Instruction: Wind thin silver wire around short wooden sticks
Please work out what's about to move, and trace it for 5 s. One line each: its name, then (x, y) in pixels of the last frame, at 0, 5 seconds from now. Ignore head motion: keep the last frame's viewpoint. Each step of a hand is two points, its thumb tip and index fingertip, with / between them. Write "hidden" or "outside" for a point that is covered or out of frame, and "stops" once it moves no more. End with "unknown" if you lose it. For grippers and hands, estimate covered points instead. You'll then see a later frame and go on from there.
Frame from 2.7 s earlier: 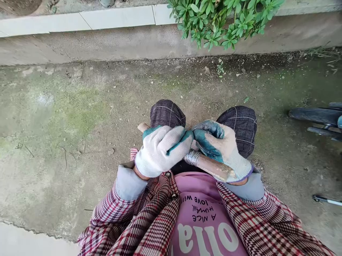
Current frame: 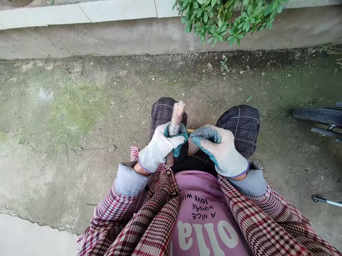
thick wooden stick with one silver wire coil: (174, 130) (205, 118)
left hand: (188, 138)/(183, 137) (203, 124)/(201, 122)
right hand: (193, 140)/(191, 138) (213, 107)/(214, 108)

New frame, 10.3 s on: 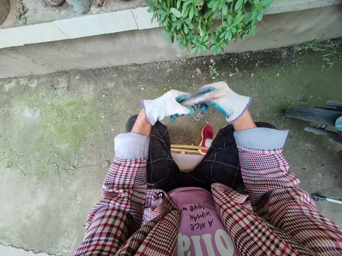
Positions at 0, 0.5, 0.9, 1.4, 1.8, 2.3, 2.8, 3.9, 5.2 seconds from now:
thick wooden stick with one silver wire coil: hidden (179, 95) (180, 84) (180, 65) (174, 59) (157, 51) (186, 77) (173, 74) (147, 63)
wooden stick with several silver wire coils: (200, 115) (200, 115) (200, 115) (197, 111) (189, 109) (195, 95) (204, 87) (206, 90) (175, 114)
right hand: (193, 101)/(198, 103) (193, 104)/(193, 106) (196, 105)/(199, 106) (191, 108)/(190, 106) (194, 109)/(190, 107) (198, 98)/(201, 90) (203, 83)/(209, 82) (216, 70)/(213, 76) (178, 124)/(177, 118)

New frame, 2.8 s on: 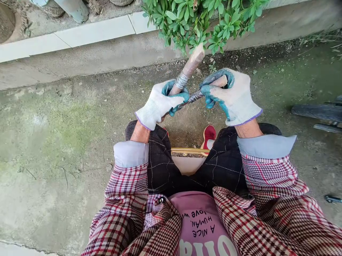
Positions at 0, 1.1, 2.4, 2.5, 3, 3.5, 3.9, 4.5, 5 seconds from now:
thick wooden stick with one silver wire coil: (182, 81) (169, 78) (141, 70) (139, 69) (121, 80) (125, 82) (163, 94) (172, 101) (181, 87)
wooden stick with several silver wire coils: (198, 95) (198, 98) (173, 119) (167, 121) (190, 93) (204, 84) (229, 68) (231, 65) (213, 83)
left hand: (191, 97)/(183, 96) (181, 93)/(176, 91) unknown
right hand: (199, 87)/(206, 85) (211, 74)/(210, 80) (177, 128)/(176, 121) (173, 132)/(171, 124) (184, 101)/(192, 98) (198, 92)/(199, 90) (222, 79)/(215, 83) (219, 78)/(218, 81) (198, 100)/(209, 100)

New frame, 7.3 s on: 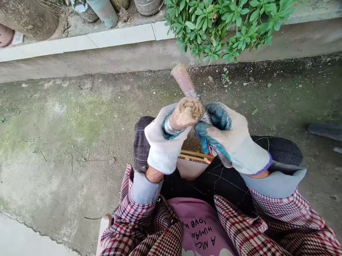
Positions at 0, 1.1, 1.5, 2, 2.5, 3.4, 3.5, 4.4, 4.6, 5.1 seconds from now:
thick wooden stick with one silver wire coil: (173, 124) (180, 134) (147, 121) (145, 125) (157, 127) (154, 129) (153, 128) (123, 135) (126, 133) (130, 135)
wooden stick with several silver wire coils: (197, 105) (202, 120) (204, 125) (199, 121) (202, 120) (202, 119) (203, 117) (249, 101) (265, 98) (282, 104)
left hand: (190, 123)/(183, 109) (194, 133)/(189, 129) (170, 121)/(167, 122) (168, 125)/(166, 124) (178, 132)/(177, 131) (176, 131)/(172, 129) (175, 130)/(172, 128) (129, 119)/(129, 118) (133, 121)/(132, 118) (121, 119)/(130, 123)

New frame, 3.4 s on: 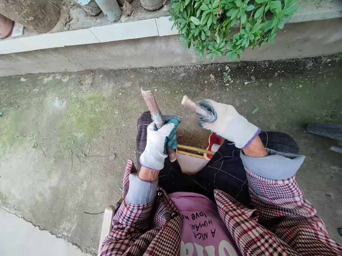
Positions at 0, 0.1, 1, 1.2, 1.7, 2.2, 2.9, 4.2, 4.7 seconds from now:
thick wooden stick with one silver wire coil: (158, 122) (158, 121) (127, 127) (129, 126) (134, 128) (118, 129) (114, 132) hidden (109, 130)
wooden stick with several silver wire coils: (205, 114) (206, 112) (253, 95) (268, 92) (284, 98) (262, 99) (239, 111) (278, 133) hidden
left hand: (180, 123)/(176, 122) (179, 122)/(176, 121) (133, 112)/(132, 111) (137, 114)/(136, 112) (125, 112)/(134, 116) (111, 116)/(119, 121) (104, 122)/(111, 125) unknown
right hand: (202, 123)/(196, 108) (200, 123)/(200, 111) (237, 92)/(243, 92) (251, 90)/(261, 92) (268, 93)/(276, 96) (248, 95)/(249, 96) (224, 118)/(234, 111) (262, 129)/(264, 126) outside

